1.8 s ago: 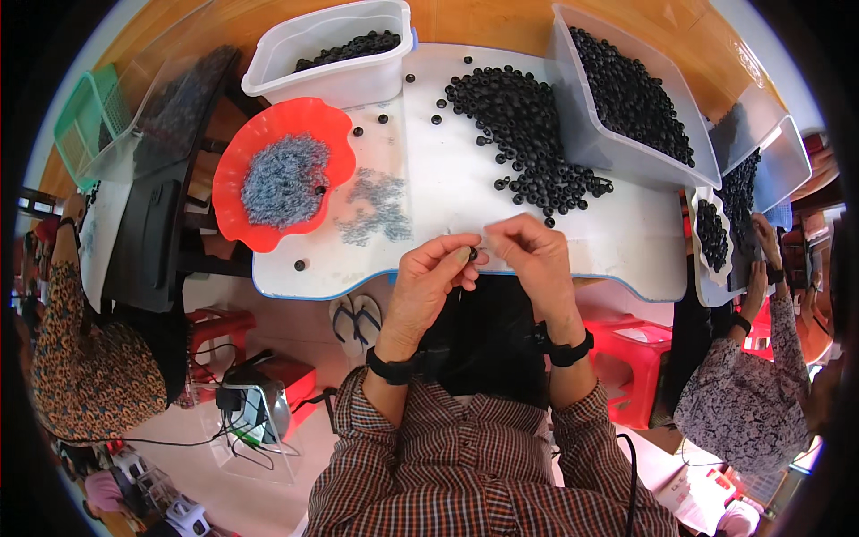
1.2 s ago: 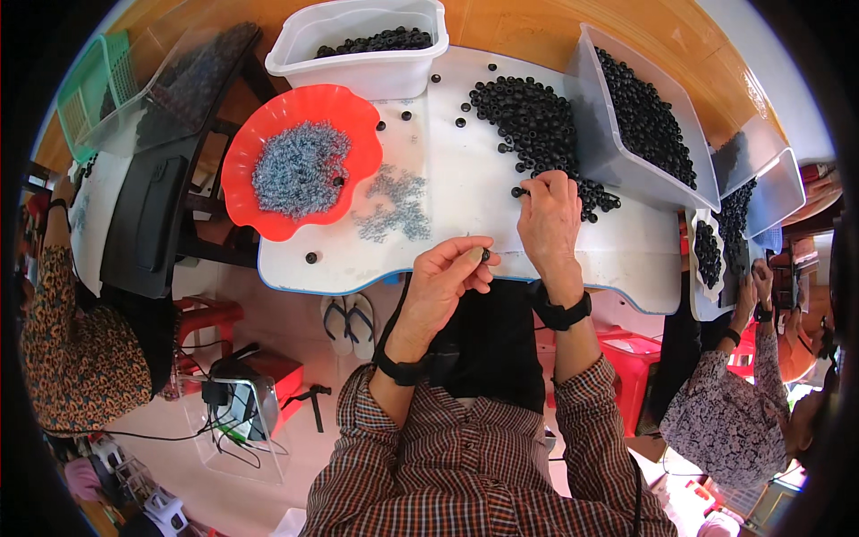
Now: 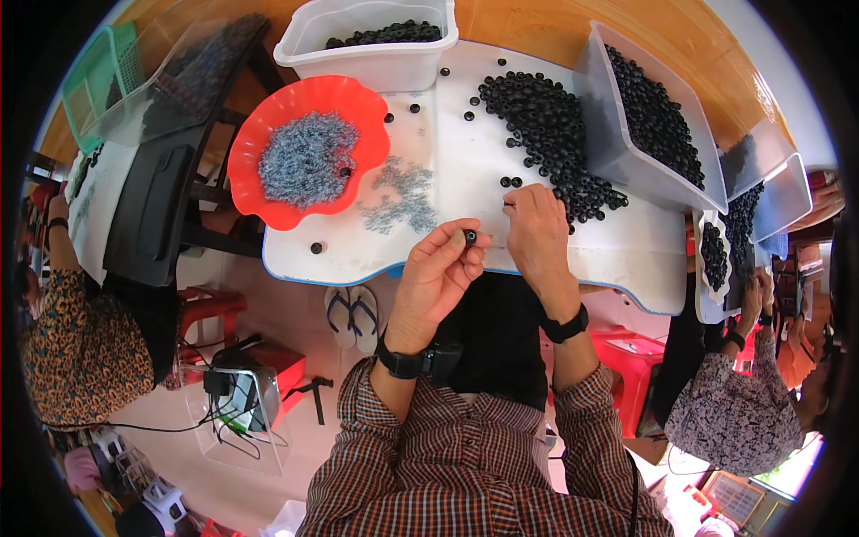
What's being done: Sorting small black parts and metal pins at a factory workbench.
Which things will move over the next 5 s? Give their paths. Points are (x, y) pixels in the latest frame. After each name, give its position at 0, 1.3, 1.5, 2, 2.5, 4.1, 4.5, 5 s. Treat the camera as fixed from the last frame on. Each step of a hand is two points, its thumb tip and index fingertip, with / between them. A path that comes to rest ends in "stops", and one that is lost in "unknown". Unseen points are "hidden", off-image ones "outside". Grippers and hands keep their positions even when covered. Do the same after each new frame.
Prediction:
round black plastic bead: (470, 236) (491, 248) (487, 246) (490, 248) (492, 250) hidden (462, 229) hidden
left hand: (457, 237)/(474, 224) (477, 245)/(495, 234) (474, 244)/(491, 232) (476, 246)/(490, 233) (479, 248)/(493, 235) (484, 255)/(489, 245) (452, 216)/(471, 214) (389, 12)/(406, 25)
right hand: (511, 210)/(512, 202) (509, 246)/(508, 232) (508, 253)/(513, 241) (499, 259)/(506, 243) (500, 258)/(504, 243) (494, 268)/(495, 256) (512, 245)/(511, 236) (505, 233)/(504, 226)

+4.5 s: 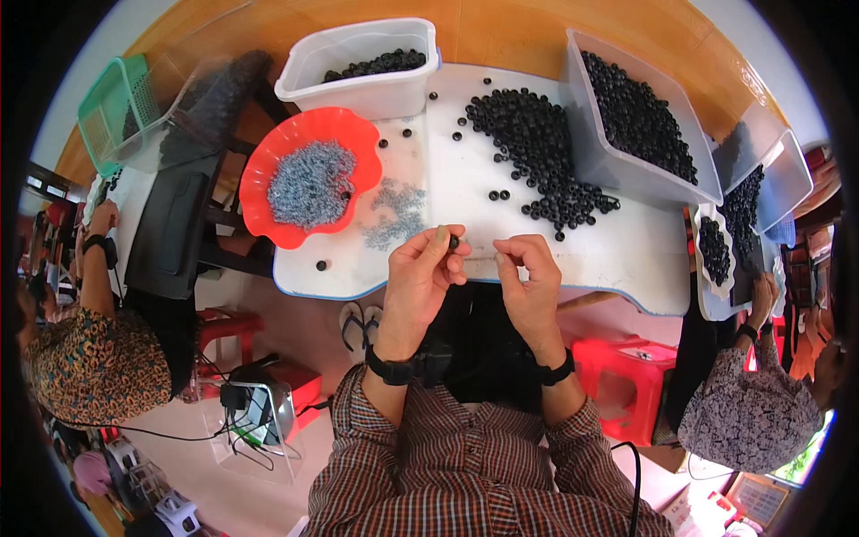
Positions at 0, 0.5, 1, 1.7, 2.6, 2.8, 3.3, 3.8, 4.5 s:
round black plastic bead: (494, 195) (494, 195) (494, 195) (494, 195) (494, 195) (494, 195) (494, 195) (492, 202) (490, 213)
left hand: (443, 230)/(462, 228) (376, 47)/(393, 57) (395, 235)/(397, 240) (401, 242)/(391, 230) (398, 238)/(392, 235) (441, 250)/(440, 250) (488, 223)/(486, 223) (492, 208)/(491, 198) (483, 227)/(489, 201)
right hand: (504, 255)/(502, 246) (499, 244)/(497, 238) (499, 250)/(497, 241) (475, 260)/(474, 253) (474, 262)/(472, 254) (469, 264)/(469, 253) (511, 248)/(512, 241) unknown

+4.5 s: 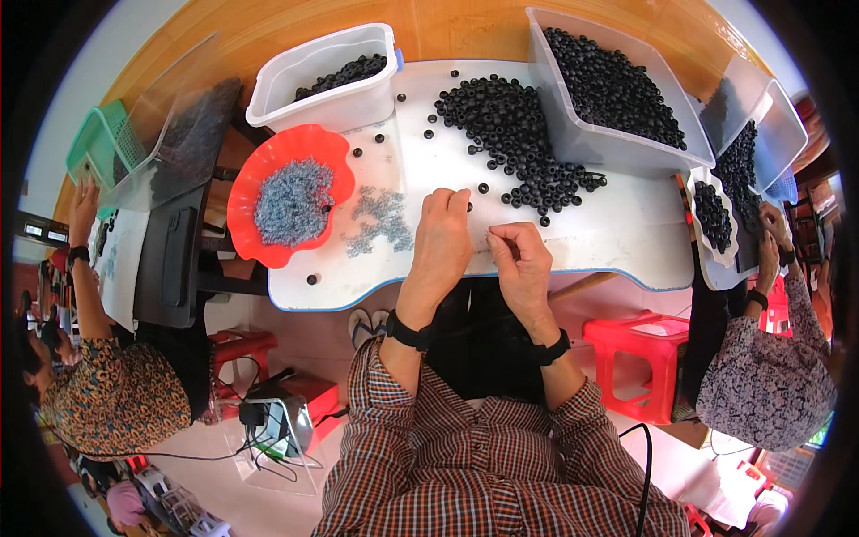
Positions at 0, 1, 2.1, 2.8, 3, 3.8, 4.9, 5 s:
round black plastic bead: (468, 207) (458, 236) (458, 248) (459, 249) (459, 248) hidden (455, 245) (455, 245)
round black plastic bead: hidden hidden hidden hidden hidden (472, 188) (460, 204) (460, 204)
left hand: (463, 222)/(465, 195) (446, 230)/(462, 224) (448, 246)/(461, 237) stops
right hand: (493, 239)/(497, 235) (496, 243)/(496, 236) (466, 250)/(465, 246) (502, 172)/(486, 154) (499, 159)/(484, 134) (490, 181)/(470, 172) (470, 188)/(477, 190) (471, 190)/(474, 190)

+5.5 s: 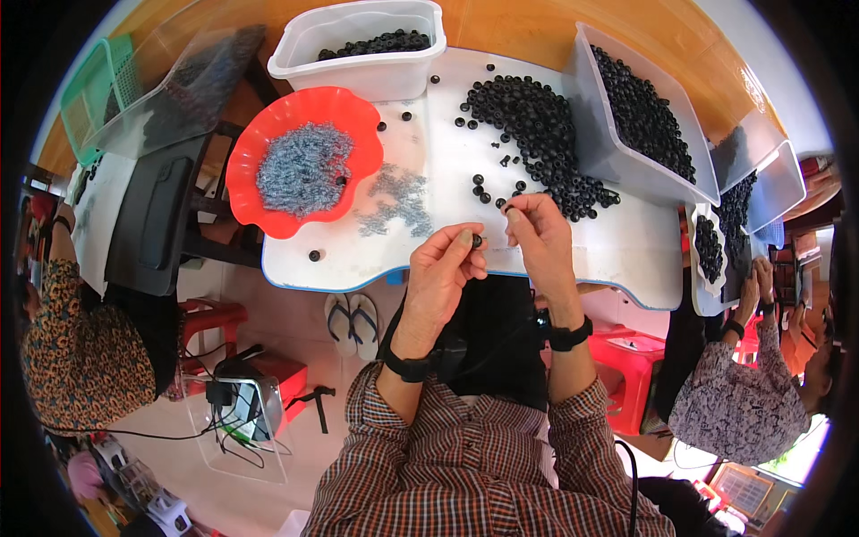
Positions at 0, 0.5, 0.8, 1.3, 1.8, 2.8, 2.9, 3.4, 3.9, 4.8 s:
round black plastic bead: (476, 240) (491, 246) (495, 249) (496, 249) (496, 252) hidden hidden (473, 254) (443, 102) hidden
small black plastic plunger: (510, 208) (512, 239) (509, 248) (506, 250) (504, 250) hidden hidden hidden hidden hidden
left hand: (465, 234)/(480, 227) (478, 239)/(495, 234) (481, 240)/(499, 235) (482, 242)/(499, 237) (485, 246)/(499, 237) (491, 259)/(490, 243) (487, 260)/(489, 244) (461, 247)/(479, 238) (429, 85)/(450, 94) (455, 198)/(452, 197)
right hand: (511, 212)/(511, 207) (517, 243)/(511, 231) (512, 253)/(511, 241) (508, 258)/(509, 244) (505, 258)/(505, 246) (502, 269)/(502, 258) (501, 270)/(500, 258) (519, 269)/(519, 253) outside (533, 258)/(530, 243)

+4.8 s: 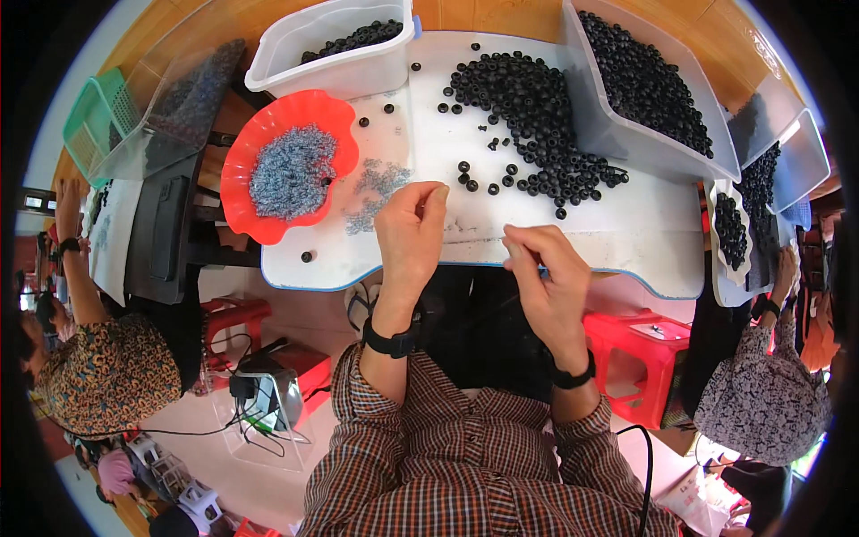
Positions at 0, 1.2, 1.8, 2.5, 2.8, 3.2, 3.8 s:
round black plastic bead: (493, 189) hidden hidden hidden hidden (392, 259) (400, 253)
left hand: (437, 190)/(437, 189) (505, 200)/(494, 191) (483, 250)/(487, 240) (434, 273)/(439, 261) (424, 271)/(431, 260) (383, 254)/(401, 245) (389, 248)/(409, 238)
right hand: (518, 250)/(512, 234) (519, 222)/(518, 211) (508, 228)/(508, 219) (426, 240)/(421, 226) (424, 242)/(421, 226) (423, 236)/(421, 228) (436, 240)/(437, 235)

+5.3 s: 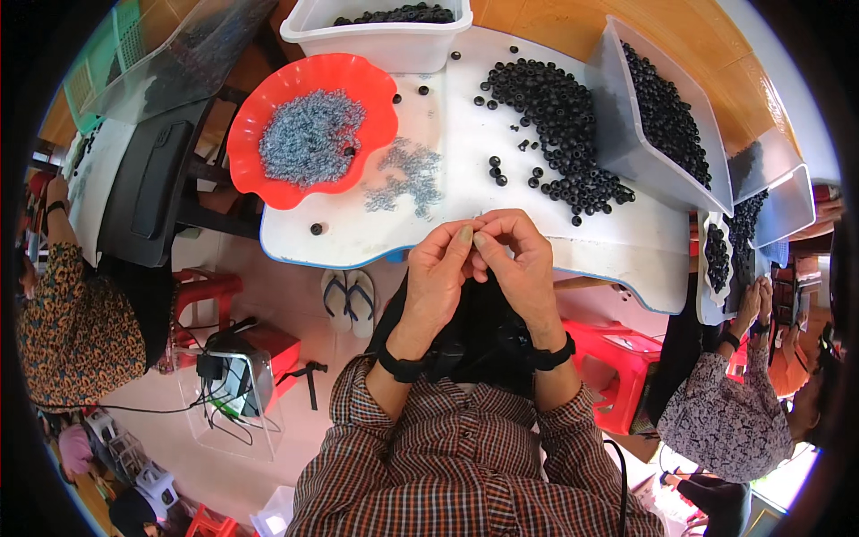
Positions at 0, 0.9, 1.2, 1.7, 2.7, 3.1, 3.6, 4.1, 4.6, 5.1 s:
round black plastic bead: hidden (477, 232) (478, 231) (477, 231) (497, 234) stops
small black plastic plunger: hidden (524, 158) (521, 153) (523, 174) (524, 225) (518, 231) (512, 230) (507, 232) stops
left hand: (463, 228)/(482, 226) (466, 223)/(481, 221) (466, 224)/(480, 220) (464, 223)/(479, 219) (484, 225)/(501, 222) stops
right hand: (481, 237)/(485, 234) (539, 163)/(525, 150) (531, 165)/(526, 154) (533, 172)/(524, 156) (530, 229)/(520, 217) (524, 236)/(518, 220) (515, 238)/(512, 223) (508, 241)/(504, 228) (510, 243)/(509, 230) (510, 244)/(511, 231)

